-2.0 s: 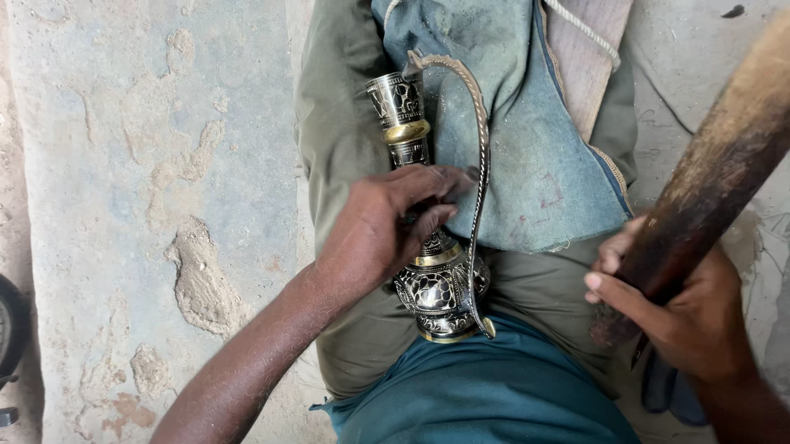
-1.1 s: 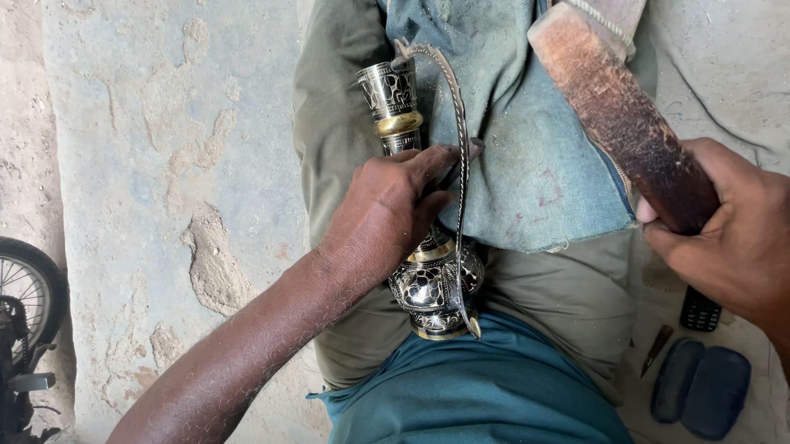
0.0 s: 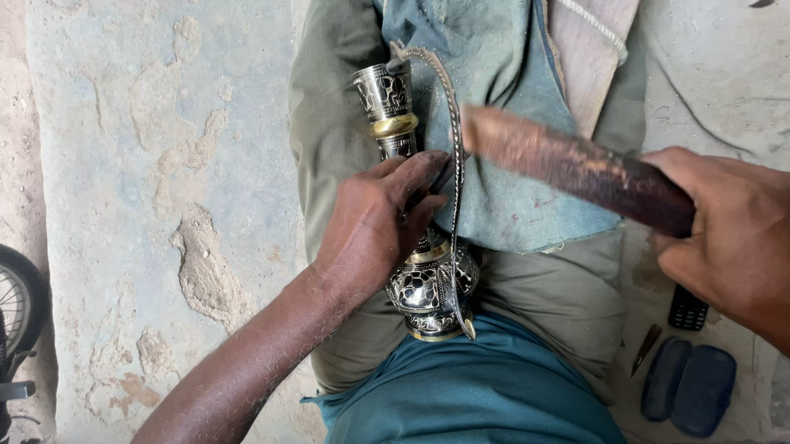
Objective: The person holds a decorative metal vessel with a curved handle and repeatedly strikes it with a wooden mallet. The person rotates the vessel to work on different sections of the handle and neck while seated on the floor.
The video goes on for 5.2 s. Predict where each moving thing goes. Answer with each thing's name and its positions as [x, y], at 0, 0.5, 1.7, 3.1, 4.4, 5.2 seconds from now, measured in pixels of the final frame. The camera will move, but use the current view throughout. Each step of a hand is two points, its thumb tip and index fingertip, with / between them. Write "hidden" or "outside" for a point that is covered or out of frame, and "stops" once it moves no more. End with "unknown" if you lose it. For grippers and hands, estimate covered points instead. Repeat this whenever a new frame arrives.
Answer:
engraved metal vessel with curved handle: [426, 244] [427, 244] [424, 244] [419, 243] [410, 250] [416, 249]
wooden mallet stick: [583, 170] [729, 121] [715, 114] [602, 185] [683, 171] [595, 305]
small metal punch: [442, 175] [448, 168] [441, 170] [424, 176] [417, 185] [419, 198]
left hand: [442, 198]/[448, 155] [442, 198]/[448, 153] [437, 201]/[443, 157] [432, 210]/[428, 162] [425, 219]/[421, 172] [431, 212]/[430, 169]
right hand: [668, 237]/[637, 187] [659, 187]/[682, 130] [655, 176]/[687, 114] [610, 332]/[659, 225] [624, 381]/[662, 281] [614, 405]/[651, 307]

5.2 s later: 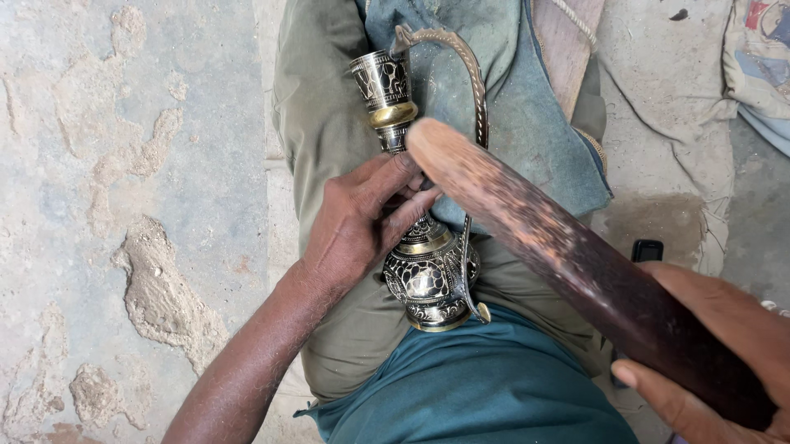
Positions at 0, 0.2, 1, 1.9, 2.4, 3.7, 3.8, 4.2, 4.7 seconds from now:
engraved metal vessel with curved handle: [423, 233] [425, 232] [414, 229] [429, 207] [425, 205] [430, 206] [430, 207] [424, 206] [423, 206]
wooden mallet stick: [586, 271] [590, 262] [720, 284] [703, 150] [582, 148] [605, 144] [679, 130] [705, 135] [684, 146]
small metal punch: [422, 183] [404, 180] [326, 170] [461, 108] [459, 112] [473, 122] [476, 125] [469, 128] [473, 131]
left hand: [434, 196]/[434, 153] [434, 195]/[432, 158] [361, 188]/[340, 169] [451, 136]/[458, 93] [451, 142]/[464, 90] [457, 149]/[478, 102] [457, 153]/[477, 107] [453, 153]/[476, 112] [450, 158]/[483, 112]
right hand: [615, 357]/[633, 268] [614, 370]/[623, 276] [679, 262]/[679, 233] [614, 222]/[634, 204] [619, 208]/[628, 175] [619, 197]/[637, 167] [618, 201]/[641, 174] [614, 200]/[639, 178] [614, 198]/[632, 190]

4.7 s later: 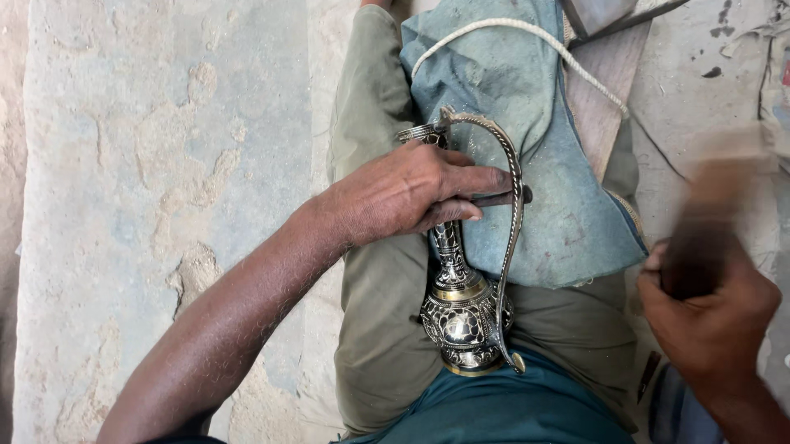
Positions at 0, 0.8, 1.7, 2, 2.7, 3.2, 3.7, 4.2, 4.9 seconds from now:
engraved metal vessel with curved handle: [452, 261] [451, 264] [452, 271] [451, 275] stops
wooden mallet stick: [706, 220] [612, 224] [642, 204] [618, 214] [615, 230] [668, 206] [678, 217] [621, 240] [674, 233]
small metal punch: [500, 199] [499, 199] [483, 207] [485, 209] [490, 213] [487, 223] [491, 228] stops
left hand: [478, 222]/[509, 182] [482, 216]/[510, 177] [475, 236]/[480, 196] [474, 237]/[483, 193] [477, 243]/[490, 201] [481, 244]/[499, 201] [483, 253]/[502, 207] [482, 248]/[505, 209] [487, 240]/[507, 204]
right hand: [637, 263]/[656, 256] [639, 277]/[653, 258] [663, 278]/[675, 240] [649, 285]/[652, 253] [650, 278]/[653, 251] [651, 283]/[663, 257] [640, 284]/[650, 264] [651, 285]/[660, 260] [668, 298]/[684, 277]

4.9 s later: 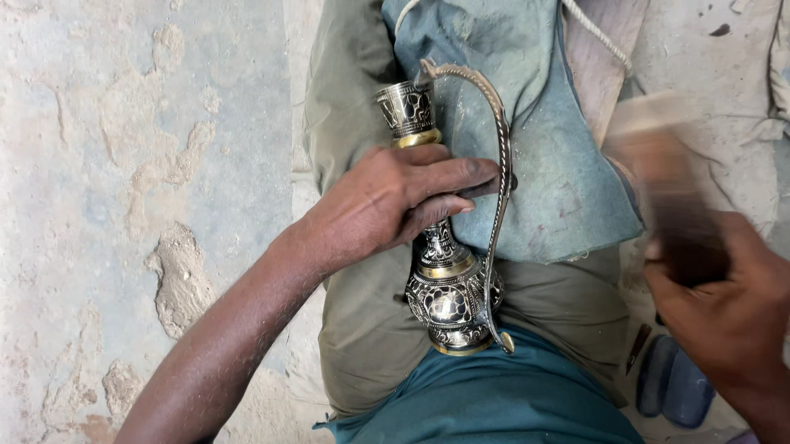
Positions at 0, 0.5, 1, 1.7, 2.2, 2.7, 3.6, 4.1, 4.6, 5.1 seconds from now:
wooden mallet stick: [673, 197] [626, 174] [614, 182] [641, 168] [733, 165] [686, 183] [732, 220] [660, 206] [741, 231] [628, 157]
small metal punch: [486, 187] [466, 156] [477, 165] [479, 171] [483, 180] [483, 183] [481, 184] [489, 186] [471, 158] [475, 151]
left hand: [477, 204]/[500, 165] [463, 192]/[469, 142] [465, 195]/[474, 146] [467, 198]/[483, 149] [469, 205]/[491, 158] [467, 210]/[492, 169] [469, 210]/[496, 167] [471, 207]/[501, 166] [465, 177]/[476, 145] [461, 187]/[465, 136]
right hand: [661, 265]/[680, 243] [659, 253]/[672, 216] [653, 241]/[654, 209] [657, 241]/[669, 209] [647, 241]/[664, 210] [643, 247]/[662, 224] [640, 248]/[653, 232] [653, 257]/[676, 244] [680, 237]/[701, 226] [667, 225]/[678, 178]

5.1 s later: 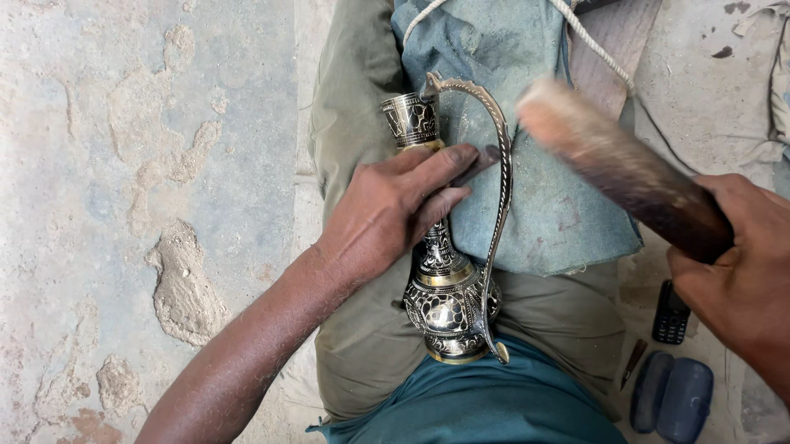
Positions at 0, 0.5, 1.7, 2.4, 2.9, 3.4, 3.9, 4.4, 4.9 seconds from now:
wooden mallet stick: [630, 173] [615, 191] [698, 162] [740, 176] [742, 219] [743, 208] [742, 207] [698, 271] [733, 227]
small metal punch: [479, 164] [480, 163] [482, 180] [486, 183] [487, 181] [489, 182] [489, 180] [440, 136] [482, 133]
left hand: [464, 198]/[470, 149] [468, 194]/[480, 145] [474, 204]/[493, 153] [471, 208]/[494, 164] [472, 208]/[494, 161] [473, 207]/[499, 161] [479, 203]/[505, 155] [441, 172]/[446, 128] [462, 161]/[475, 120]
right hand: [667, 242]/[679, 196] [656, 248]/[659, 214] [666, 250]/[676, 225] [662, 254]/[679, 232] [657, 238]/[673, 229] [643, 240]/[667, 223] [656, 246]/[677, 242] [623, 248]/[661, 231] [642, 233]/[686, 202]

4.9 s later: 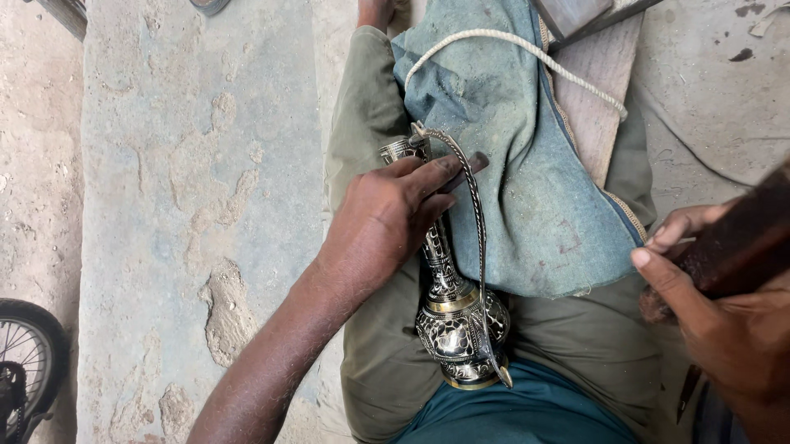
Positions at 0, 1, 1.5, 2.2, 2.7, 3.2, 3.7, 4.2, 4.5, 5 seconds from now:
wooden mallet stick: [734, 247] [598, 140] [582, 171] [591, 166] [642, 142] [695, 154] [734, 163] [727, 179] [614, 212] [738, 361]
small metal punch: [464, 173] [449, 160] [454, 161] [455, 166] [458, 172] [461, 177] [467, 176] [474, 177] [472, 178] [428, 199]
left hand: [448, 199]/[457, 163] [442, 196]/[445, 147] [445, 198]/[447, 149] [447, 199]/[460, 146] [446, 204]/[460, 157] [449, 206]/[456, 163] [451, 202]/[460, 170] [453, 205]/[470, 169] [451, 203]/[470, 165] [389, 221]/[412, 184]
right hand: [642, 257]/[682, 224] [637, 223]/[653, 195] [639, 237]/[646, 208] [632, 245]/[642, 226] [621, 248]/[651, 235] [625, 251]/[643, 233] [636, 264]/[662, 269] [634, 271]/[655, 258] [635, 281]/[659, 264] [642, 307]/[664, 283]

